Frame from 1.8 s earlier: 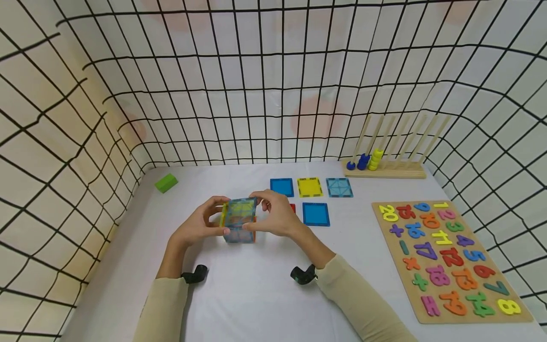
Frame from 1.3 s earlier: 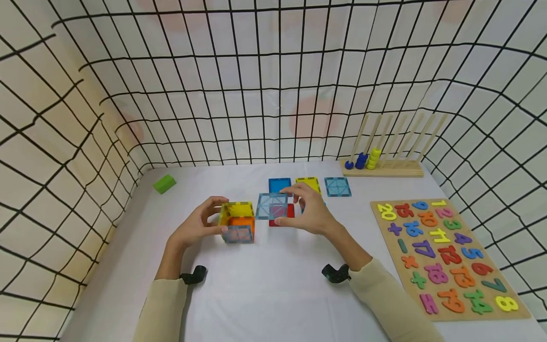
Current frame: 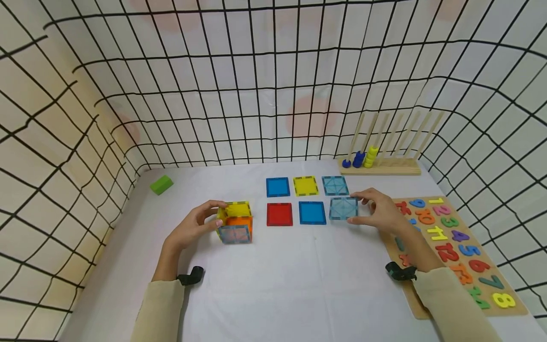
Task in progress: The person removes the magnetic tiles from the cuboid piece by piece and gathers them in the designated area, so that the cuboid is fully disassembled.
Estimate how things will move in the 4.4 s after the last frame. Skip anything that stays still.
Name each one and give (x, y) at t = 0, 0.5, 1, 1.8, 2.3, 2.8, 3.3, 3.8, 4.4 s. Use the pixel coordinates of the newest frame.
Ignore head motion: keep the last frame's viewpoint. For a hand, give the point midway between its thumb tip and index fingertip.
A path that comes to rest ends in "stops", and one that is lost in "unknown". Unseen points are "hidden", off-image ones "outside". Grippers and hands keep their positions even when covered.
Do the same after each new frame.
right hand: (351, 207) (354, 211) (353, 210) (320, 208) (284, 219) (265, 224) (255, 226) (245, 229) (238, 229)

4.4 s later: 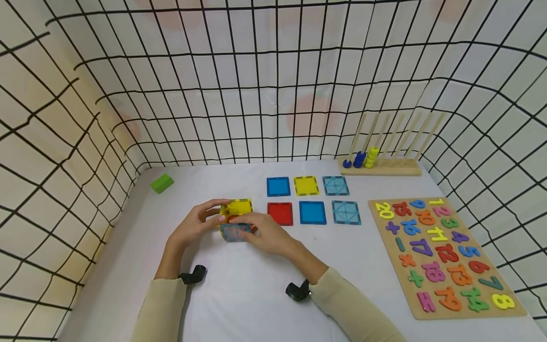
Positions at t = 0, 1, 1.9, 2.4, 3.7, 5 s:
light blue square magnetic tile: (236, 232) (263, 227) (279, 241) (282, 247) stops
right hand: (239, 228) (267, 221) (284, 242) (286, 248) (265, 209) (250, 204)

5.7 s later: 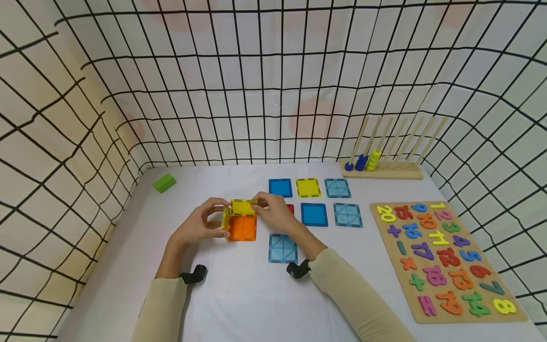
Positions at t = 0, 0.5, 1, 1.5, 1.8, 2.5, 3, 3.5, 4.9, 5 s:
yellow square magnetic tile: (244, 207) (253, 200) (282, 206) (307, 225) (316, 236) (319, 243) stops
right hand: (256, 205) (267, 199) (295, 203) (319, 218) (327, 227) (325, 244) (324, 244) (322, 224) (259, 218) (258, 218)

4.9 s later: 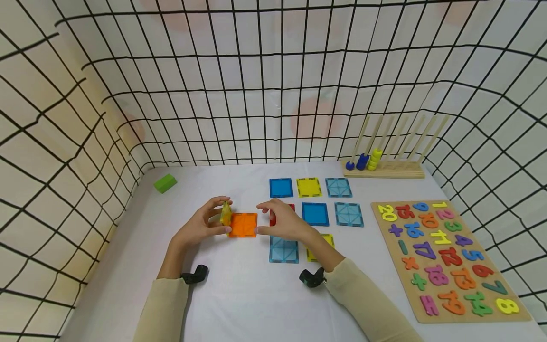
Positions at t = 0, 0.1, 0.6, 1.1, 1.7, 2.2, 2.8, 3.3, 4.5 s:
orange square magnetic tile: (244, 225) (244, 225) (244, 225) (243, 225) (245, 225) (251, 223) (281, 224) (311, 225) (356, 242)
right hand: (260, 218) (259, 218) (252, 222) (247, 225) (250, 227) (255, 223) (283, 226) (312, 226) (357, 243)

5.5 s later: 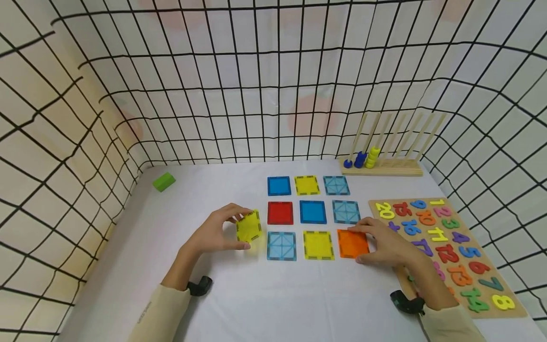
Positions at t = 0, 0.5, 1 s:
yellow square magnetic tile: (249, 227) (275, 260) (283, 285)
left hand: (257, 228) (283, 261) (291, 285)

